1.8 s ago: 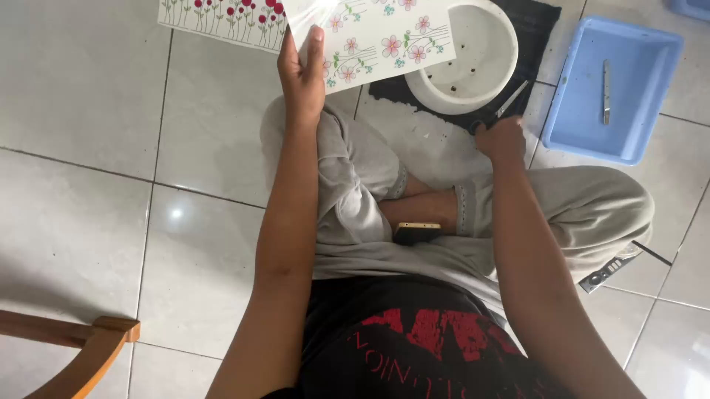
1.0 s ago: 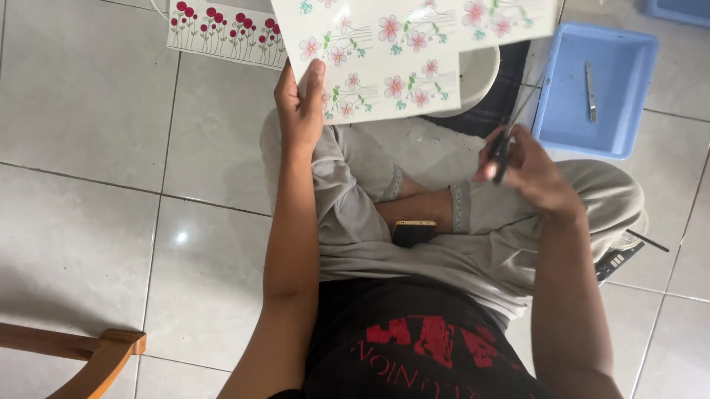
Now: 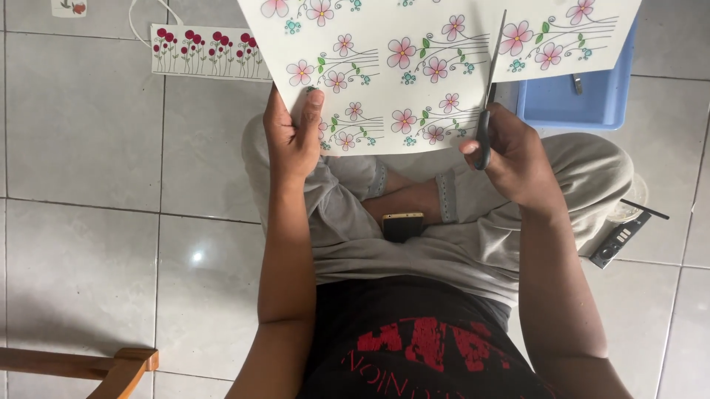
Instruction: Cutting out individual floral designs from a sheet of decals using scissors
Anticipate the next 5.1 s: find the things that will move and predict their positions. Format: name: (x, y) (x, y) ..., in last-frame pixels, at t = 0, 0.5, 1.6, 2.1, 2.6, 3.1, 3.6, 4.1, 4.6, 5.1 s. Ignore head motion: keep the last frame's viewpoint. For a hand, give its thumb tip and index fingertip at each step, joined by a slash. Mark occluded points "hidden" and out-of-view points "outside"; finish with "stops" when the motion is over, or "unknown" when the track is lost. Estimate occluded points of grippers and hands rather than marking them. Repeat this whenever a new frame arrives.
black-handled scissors: (489, 100) (492, 91) (481, 119) (480, 107) (485, 98) (489, 95) (494, 88) (497, 81) (497, 77) (488, 74)
large pink flower decal sheet: (416, 39) (417, 43) (415, 65) (414, 63) (407, 61) (404, 65) (403, 75) (398, 82) (392, 85) (383, 94)
left hand: (317, 96)/(315, 81) (320, 103)/(313, 81) (335, 140)/(332, 131) (337, 140)/(334, 127) (327, 135)/(328, 124) (329, 136)/(330, 124) (335, 139)/(333, 132) (337, 148)/(334, 130) (340, 158)/(336, 137) (331, 167)/(327, 147)
right hand: (462, 147)/(463, 131) (468, 135)/(469, 125) (480, 139)/(467, 165) (463, 140)/(462, 145) (466, 133)/(464, 145) (468, 128)/(466, 139) (472, 114)/(469, 127) (481, 115)/(472, 123) (482, 106)/(469, 112) (477, 100)/(464, 106)

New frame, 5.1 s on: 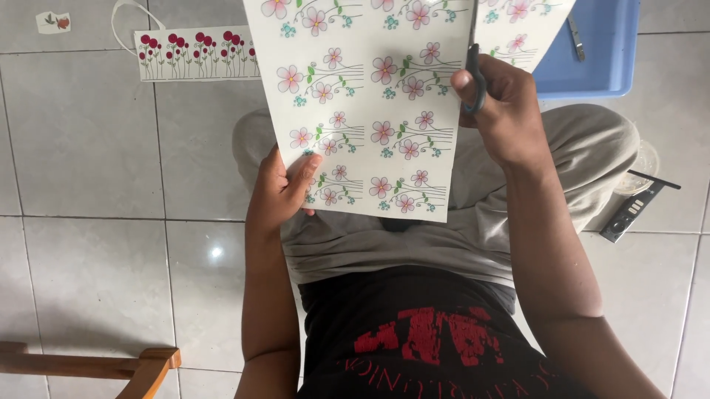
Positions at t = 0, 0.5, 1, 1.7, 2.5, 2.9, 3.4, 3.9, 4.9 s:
black-handled scissors: (473, 47) (442, 49) (445, 42) (421, 36) (378, 49) (376, 50) (441, 57) (418, 65) (608, 39)
large pink flower decal sheet: (364, 80) (342, 94) (344, 97) (330, 104) (301, 109) (298, 115) (137, 106) (177, 126) (154, 140)
narrow pink flower decal strip: hidden hidden hidden hidden hidden hidden (377, 66) (377, 66) (475, 14)
left hand: (317, 162)/(313, 141) (303, 178)/(291, 138) (305, 182)/(293, 143) (297, 190)/(289, 156) (277, 194)/(271, 167) (275, 197)/(271, 173) (181, 170)/(158, 163) (194, 172)/(156, 186) (395, 82)/(400, 53)
right hand: (460, 77)/(451, 83) (429, 79)/(430, 92) (435, 63)/(424, 70) (408, 51)/(409, 69) (367, 65)/(378, 87) (365, 66)/(379, 86) (418, 66)/(426, 51) (405, 91)/(418, 77) (524, 39)/(565, 22)

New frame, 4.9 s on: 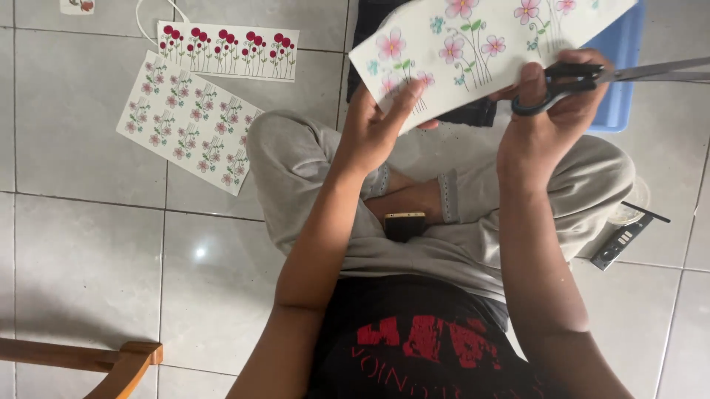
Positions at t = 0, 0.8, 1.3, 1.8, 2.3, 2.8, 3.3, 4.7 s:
black-handled scissors: (605, 75) (456, 121) (452, 116) (451, 122) (460, 119) (462, 120) (447, 131) (444, 121)
narrow pink flower decal strip: (488, 44) (512, 42) (502, 43) (505, 56) (485, 68) (466, 72) (453, 84) (414, 81)
single pink flower decal: hidden hidden hidden hidden hidden hidden (419, 102) (404, 110)
left hand: (416, 95)/(420, 71) (428, 93)/(428, 71) (427, 87)/(423, 67) (422, 87)/(418, 61) (431, 102)/(431, 79) (426, 102)/(433, 105) (420, 109)/(414, 77) (407, 121)/(388, 64)
right hand: (532, 69)/(568, 58) (423, 172)/(432, 139) (423, 167)/(431, 146) (427, 171)/(433, 147) (435, 166)/(437, 140) (439, 165)/(457, 167) (433, 169)/(429, 163) (426, 163)/(430, 151)

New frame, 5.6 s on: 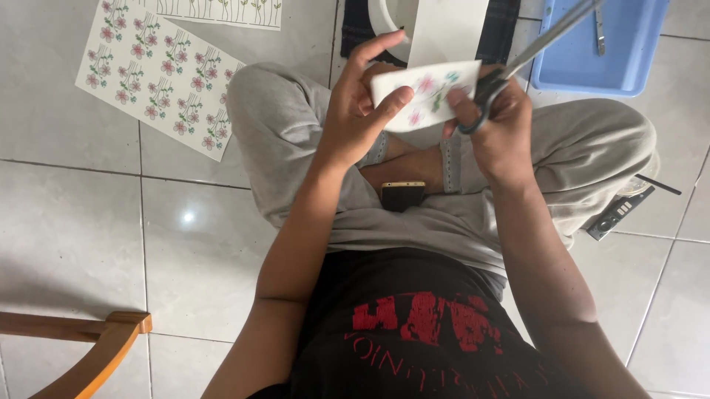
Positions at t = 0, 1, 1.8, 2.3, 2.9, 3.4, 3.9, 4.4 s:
black-handled scissors: (508, 72) (443, 111) (448, 108) (450, 109) (453, 112) (455, 114) (461, 108) (466, 103)
single pink flower decal: (427, 95) (411, 60) (415, 58) (416, 59) (418, 66) (418, 63) (430, 68) (436, 69)
left hand: (410, 99)/(396, 37) (423, 81)/(401, 35) (433, 92)/(402, 31) (433, 92)/(408, 24) (431, 109)/(421, 36) (428, 99)/(387, 11) (433, 111)/(403, 18) (432, 107)/(397, 17)
right hand: (456, 97)/(466, 88) (418, 150)/(415, 138) (423, 149)/(421, 132) (425, 154)/(429, 145) (431, 160)/(435, 149) (434, 161)/(438, 145) (438, 155)/(441, 138) (440, 148)/(444, 134)

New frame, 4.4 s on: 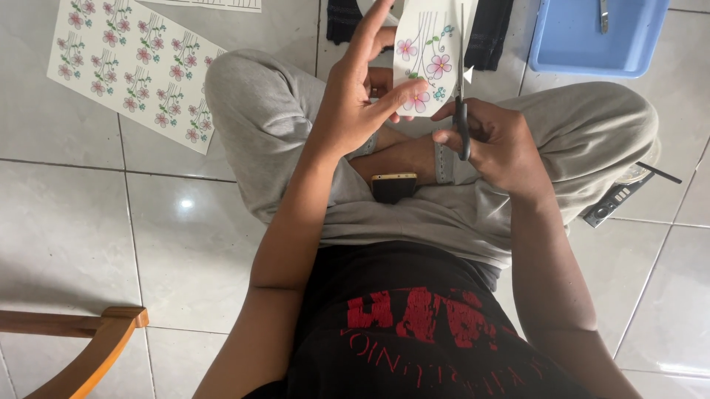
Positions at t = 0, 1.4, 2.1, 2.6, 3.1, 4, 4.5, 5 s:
black-handled scissors: (461, 91) (472, 96) (463, 100) (501, 70) (623, 13) outside outside outside
single pink flower decal: (428, 55) (420, 82) (406, 90) (407, 79) (569, 9) outside outside outside
thin white paper trimming: hidden (471, 59) (435, 94) (412, 117) (412, 117) outside hidden hidden
left hand: (425, 96)/outside (403, 99)/(410, 50) (387, 95)/(412, 52) (395, 79)/(428, 46) (387, 106)/(370, 101) (328, 33)/(319, 14) unknown
right hand: (435, 139)/(439, 124) (455, 148)/(456, 123) (452, 152)/(452, 130) (464, 113)/(471, 84) (587, 4)/outside outside outside outside

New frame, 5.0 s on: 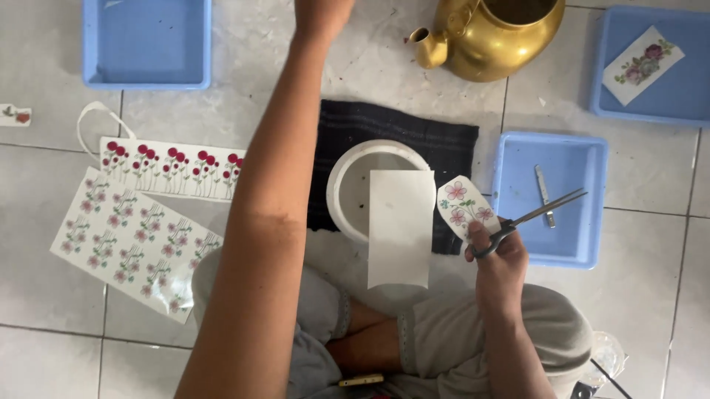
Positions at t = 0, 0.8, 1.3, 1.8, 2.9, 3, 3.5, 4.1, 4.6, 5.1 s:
black-handled scissors: (520, 219) (522, 206) (526, 203) (529, 198) (517, 318) (514, 318) (595, 249) (577, 228) (570, 218) (560, 220)
narrow pink flower decal strip: (401, 227) (401, 227) (401, 227) (401, 227) (401, 227) (401, 227) (401, 227) (401, 227) (401, 227) (409, 207)
single pink flower decal: (466, 208) (468, 208) (469, 205) (473, 196) (439, 259) (435, 264) (519, 181) stops
left hand: (366, 6)/outside outside outside outside (400, 314)/(400, 290) (398, 319)/(395, 297) (321, 277)/(329, 266) (346, 276)/(344, 271) (365, 278)/(361, 264) (379, 260)/(387, 257)
right hand: (473, 223)/(476, 224) (480, 210)/(479, 211) (484, 208)/(482, 207) (486, 205)/(485, 201) (457, 323)/(464, 311) (452, 329)/(461, 316) (578, 244)/(576, 237) (547, 243)/(550, 249) (547, 239)/(545, 241) (530, 237)/(537, 240)

